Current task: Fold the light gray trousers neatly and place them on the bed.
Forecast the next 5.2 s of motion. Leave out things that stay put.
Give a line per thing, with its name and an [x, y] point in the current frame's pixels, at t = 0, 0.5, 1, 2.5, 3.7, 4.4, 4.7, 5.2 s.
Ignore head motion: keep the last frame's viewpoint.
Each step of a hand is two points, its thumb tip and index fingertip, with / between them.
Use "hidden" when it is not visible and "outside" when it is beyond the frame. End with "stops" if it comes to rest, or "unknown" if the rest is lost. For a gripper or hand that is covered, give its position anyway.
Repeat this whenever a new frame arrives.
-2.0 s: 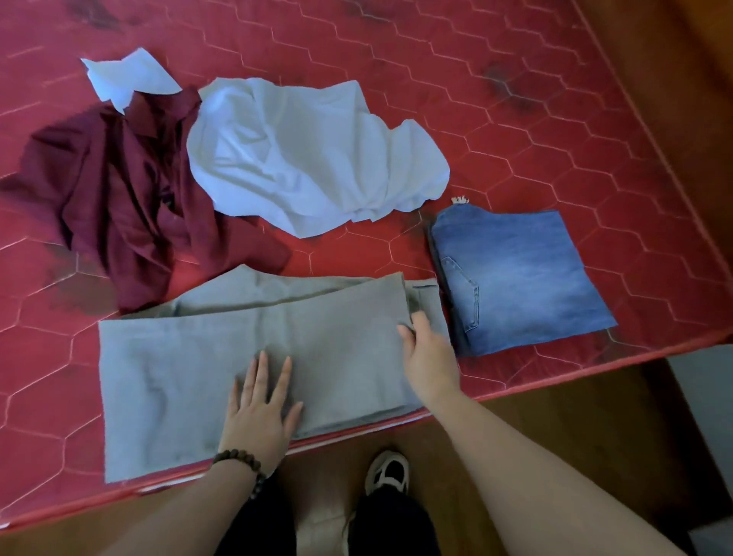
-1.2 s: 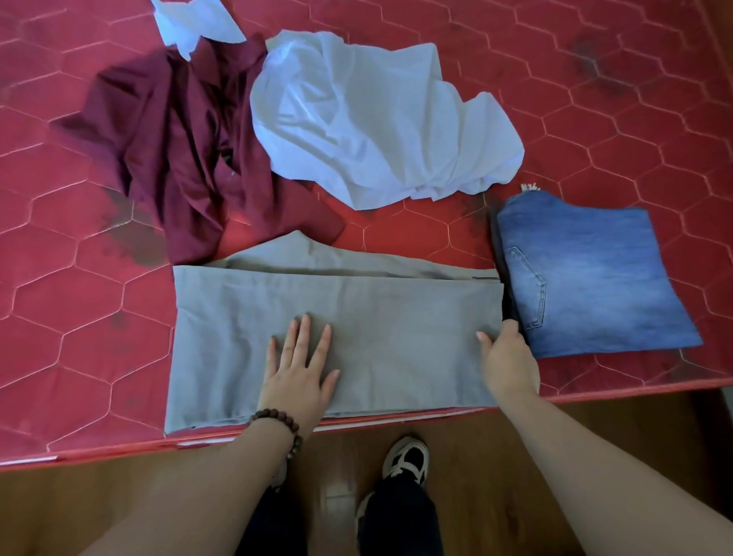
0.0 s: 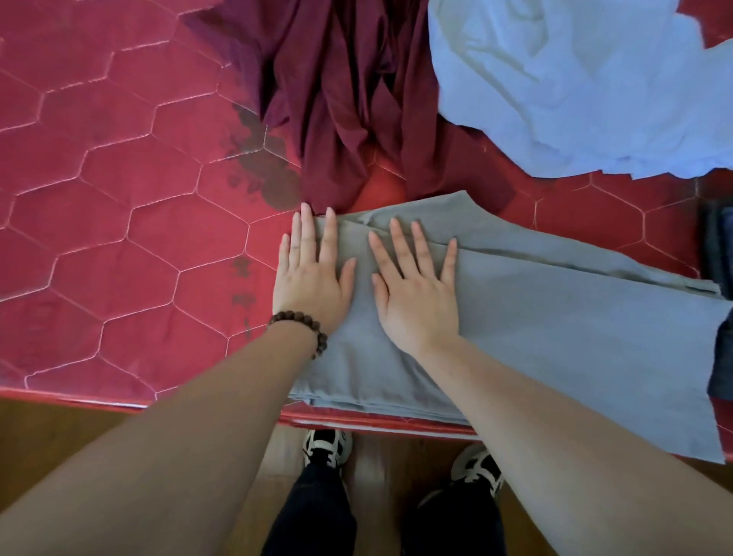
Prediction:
light gray trousers: [493, 327] [493, 327] [450, 332] [426, 341] [461, 333] [492, 333] [543, 347] [594, 329]
left hand: [347, 258]/[325, 213] [345, 401]/[296, 314] [303, 377]/[307, 311] [292, 410]/[325, 357] [362, 379]/[355, 316] [298, 331]/[304, 289] [409, 331]/[429, 259] [674, 333]/[674, 263]
right hand: [376, 274]/[378, 235] [343, 258]/[348, 228] [309, 237]/[338, 230] [281, 262]/[283, 237] [560, 356]/[584, 315] [383, 339]/[388, 293] [440, 285]/[412, 265] [715, 327]/[676, 309]

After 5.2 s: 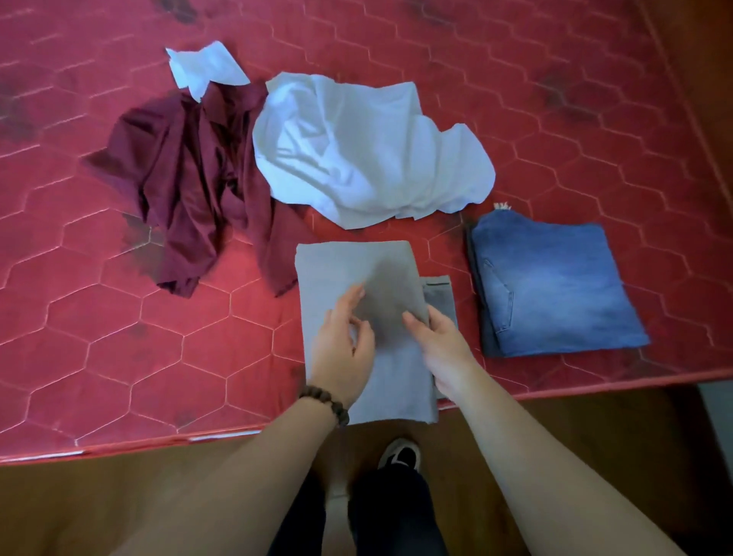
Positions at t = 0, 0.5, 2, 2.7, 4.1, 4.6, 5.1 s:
light gray trousers: [372, 327] [386, 333] [367, 308] [388, 330] [385, 324] stops
folded blue jeans stack: [552, 284] [552, 284] [552, 284] [552, 284] [552, 284] [552, 284] [537, 295]
left hand: [364, 322]/[361, 283] [379, 341]/[367, 305] [342, 392]/[316, 353] [323, 411]/[362, 364] [391, 349]/[384, 313] [507, 307]/[494, 272] [518, 299]/[507, 265]
right hand: [405, 313]/[394, 306] [450, 319]/[451, 325] [373, 281]/[367, 275] [449, 350]/[451, 355] [411, 361]/[421, 328] [583, 289]/[610, 266] [581, 299]/[590, 304]

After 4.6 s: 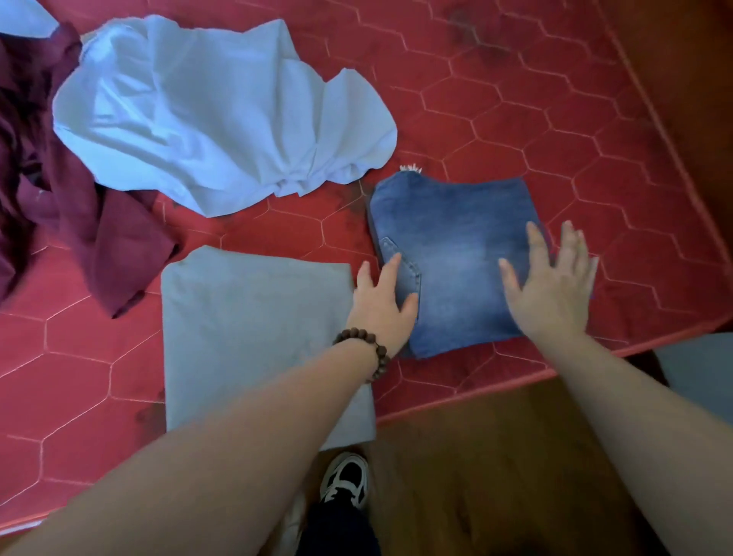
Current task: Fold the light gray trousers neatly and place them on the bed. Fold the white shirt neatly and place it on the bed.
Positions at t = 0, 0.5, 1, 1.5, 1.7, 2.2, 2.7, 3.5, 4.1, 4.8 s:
light gray trousers: [261, 338] [261, 338] [261, 338] [261, 306] [261, 294] [260, 262] [402, 192] hidden hidden hidden
folded blue jeans stack: [464, 261] [468, 271] [429, 298] [280, 355] [272, 361] [274, 366] [401, 305] [472, 284] [507, 248] [507, 248]
left hand: [414, 294]/[396, 251] [431, 282]/[416, 240] [361, 302]/[355, 233] [211, 380]/[188, 322] [184, 382]/[158, 325] [196, 367]/[175, 318] [344, 292]/[323, 229] [435, 292]/[424, 234] [121, 213]/[96, 162] [161, 157]/[139, 139]
right hand: [505, 261]/[535, 228] [505, 273]/[522, 276] [479, 315]/[477, 299] [318, 357]/[358, 341] [314, 360]/[339, 348] [299, 349]/[362, 321] [459, 290]/[474, 286] [544, 293]/[581, 272] [279, 240]/[301, 199] [235, 148]/[232, 140]

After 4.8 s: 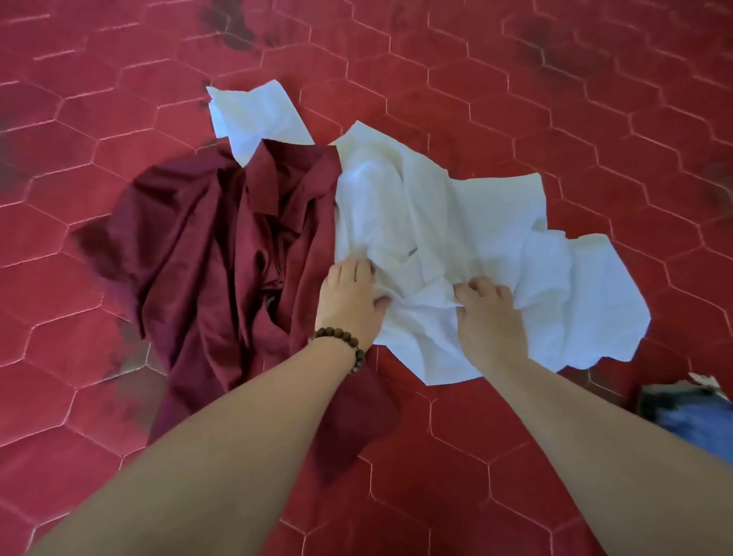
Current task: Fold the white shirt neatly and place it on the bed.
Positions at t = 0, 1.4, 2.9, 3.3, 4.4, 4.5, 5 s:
white shirt: [458, 264] [536, 448] hidden hidden hidden hidden hidden
left hand: [384, 295]/[365, 270] [526, 218]/[492, 221] unknown
right hand: [465, 305]/[457, 288] [545, 224]/[509, 201] unknown

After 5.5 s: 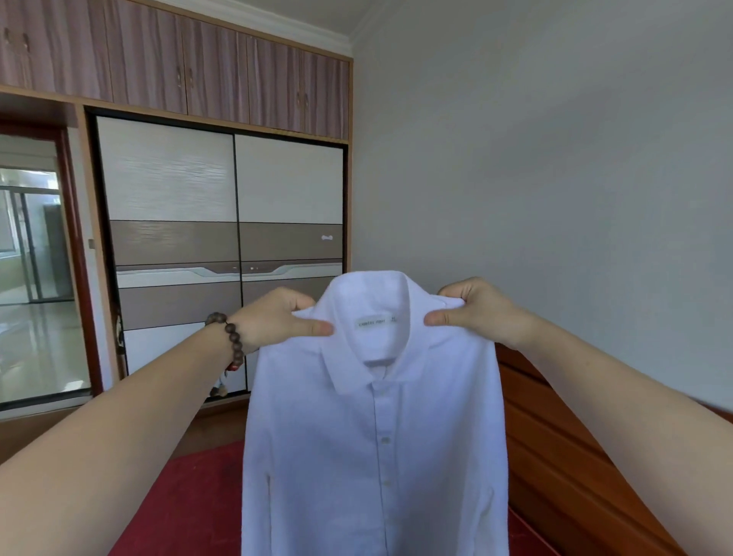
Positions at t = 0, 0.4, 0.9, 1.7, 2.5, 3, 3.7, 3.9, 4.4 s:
white shirt: [378, 422] [392, 445] [386, 441] [381, 449] [378, 442] [362, 453] [332, 457] [334, 455] [370, 448]
left hand: [340, 329]/[325, 334] [372, 313]/[349, 323] [385, 335]/[386, 327] [392, 334]/[392, 342] [351, 387]/[333, 389] [347, 354]/[340, 370] [329, 360]/[316, 370] [332, 368]/[314, 376] [370, 465]/[352, 482]
right hand: [423, 320]/[437, 322] [404, 319]/[422, 321] [411, 294]/[423, 282] [396, 329]/[397, 321] [405, 316]/[412, 306] [437, 326]/[437, 326] [409, 327]/[431, 323] [406, 309]/[419, 302] [397, 331]/[403, 324]

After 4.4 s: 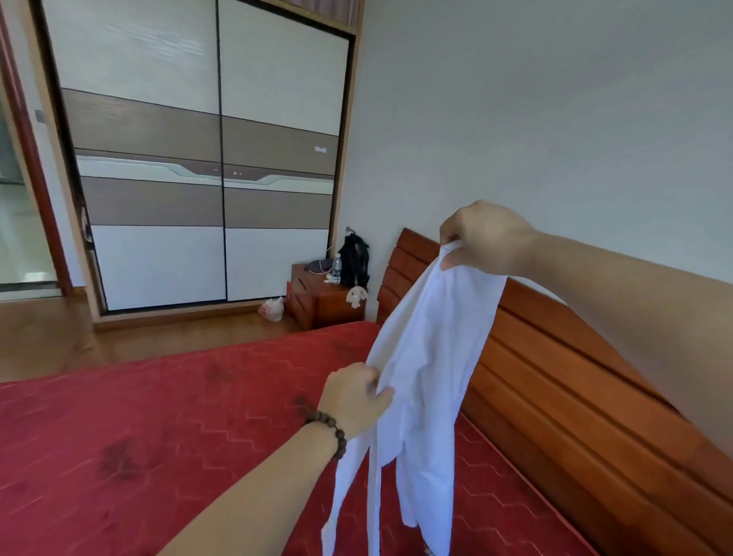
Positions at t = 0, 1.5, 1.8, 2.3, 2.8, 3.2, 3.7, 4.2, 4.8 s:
white shirt: [424, 378] outside outside outside outside outside stops
left hand: [389, 387]/[370, 400] outside outside [249, 555]/outside [255, 524]/[233, 529] [325, 533]/[314, 507] outside/[324, 537] outside outside
right hand: [441, 260]/[449, 254] outside outside [371, 483]/[392, 494] [342, 466]/[352, 456] [332, 514]/[331, 493] outside/[331, 542] outside outside

